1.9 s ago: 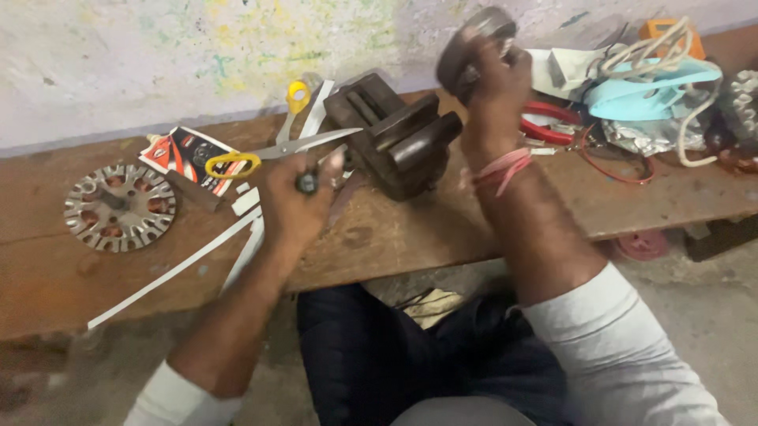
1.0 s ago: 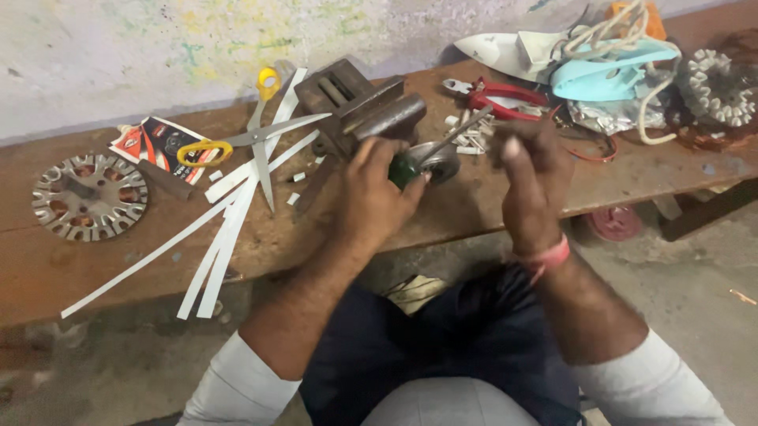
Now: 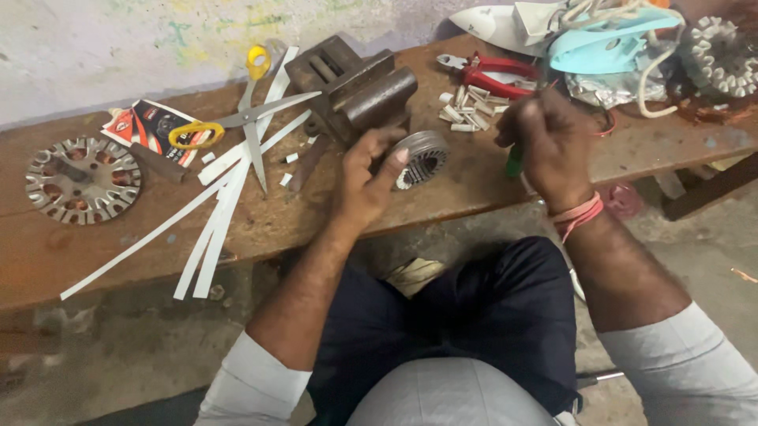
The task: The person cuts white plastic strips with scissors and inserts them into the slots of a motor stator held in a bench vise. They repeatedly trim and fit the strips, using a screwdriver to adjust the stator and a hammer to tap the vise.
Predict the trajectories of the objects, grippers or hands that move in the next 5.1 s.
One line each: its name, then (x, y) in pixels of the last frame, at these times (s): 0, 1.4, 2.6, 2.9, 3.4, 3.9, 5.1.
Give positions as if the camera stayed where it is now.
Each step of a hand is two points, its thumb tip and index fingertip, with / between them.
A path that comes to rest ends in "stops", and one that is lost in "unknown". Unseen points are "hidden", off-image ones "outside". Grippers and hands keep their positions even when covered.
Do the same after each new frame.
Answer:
small slotted metal motor stator: (415, 160) (382, 178) (344, 131) (350, 131) (350, 130) (347, 129) (342, 130)
green-handled screwdriver: (529, 118) (507, 161) (435, 163) (425, 169) (416, 167) (411, 163) (413, 156)
left hand: (405, 154)/(403, 140) (372, 156)/(371, 138) (328, 105)/(320, 85) (337, 109)/(334, 91) (331, 107)/(338, 101) (330, 104)/(336, 103) (323, 98)/(327, 102)
right hand: (519, 110)/(509, 118) (499, 185)/(499, 159) (453, 178)/(440, 153) (437, 184)/(424, 162) (428, 179)/(415, 160) (424, 174)/(412, 157) (424, 177)/(409, 156)

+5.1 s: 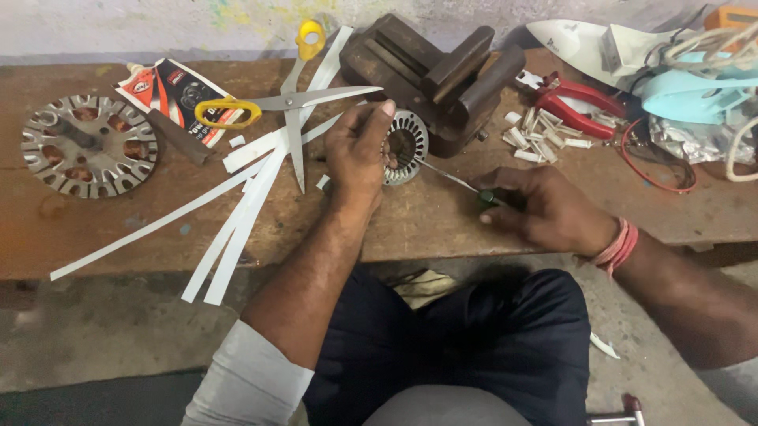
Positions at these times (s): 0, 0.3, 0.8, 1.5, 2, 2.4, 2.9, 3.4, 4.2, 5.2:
small slotted metal motor stator: (400, 147) (399, 146) (402, 148) (417, 146) (404, 147) stops
left hand: (388, 107)/(389, 111) (386, 106)/(389, 111) (396, 114)/(396, 111) (427, 135)/(419, 128) (390, 107)/(393, 119) (378, 101)/(384, 119) (377, 99)/(384, 117) (389, 106)/(393, 111) (400, 108)/(396, 113) (404, 111)/(397, 110)
right hand: (486, 217)/(470, 189) (489, 212)/(477, 189) (493, 216)/(480, 191) (499, 226)/(488, 199) (488, 216)/(474, 190) (483, 212)/(468, 185) (485, 205)/(470, 182) (490, 209)/(485, 191) (488, 211)/(488, 184) (476, 211)/(485, 192)

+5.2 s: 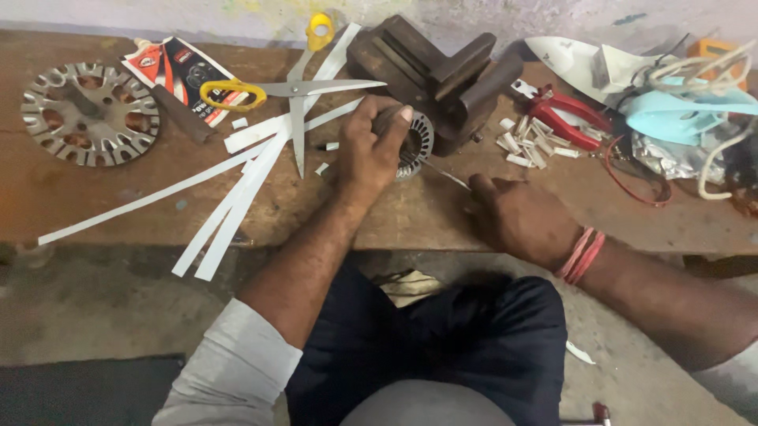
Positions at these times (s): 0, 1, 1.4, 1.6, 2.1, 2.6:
small slotted metal motor stator: (406, 142) (432, 158) (430, 157) (422, 148) (403, 145) (401, 139)
green-handled screwdriver: (468, 187) (535, 197) (508, 208) (485, 208) (477, 203) (473, 190)
left hand: (409, 111)/(402, 110) (430, 164)/(435, 136) (429, 156)/(432, 132) (428, 146)/(420, 126) (390, 107)/(390, 112) (382, 114)/(388, 108)
right hand: (470, 213)/(480, 196) (541, 218)/(550, 193) (515, 228)/(522, 202) (495, 230)/(498, 199) (484, 221)/(485, 194) (487, 208)/(483, 190)

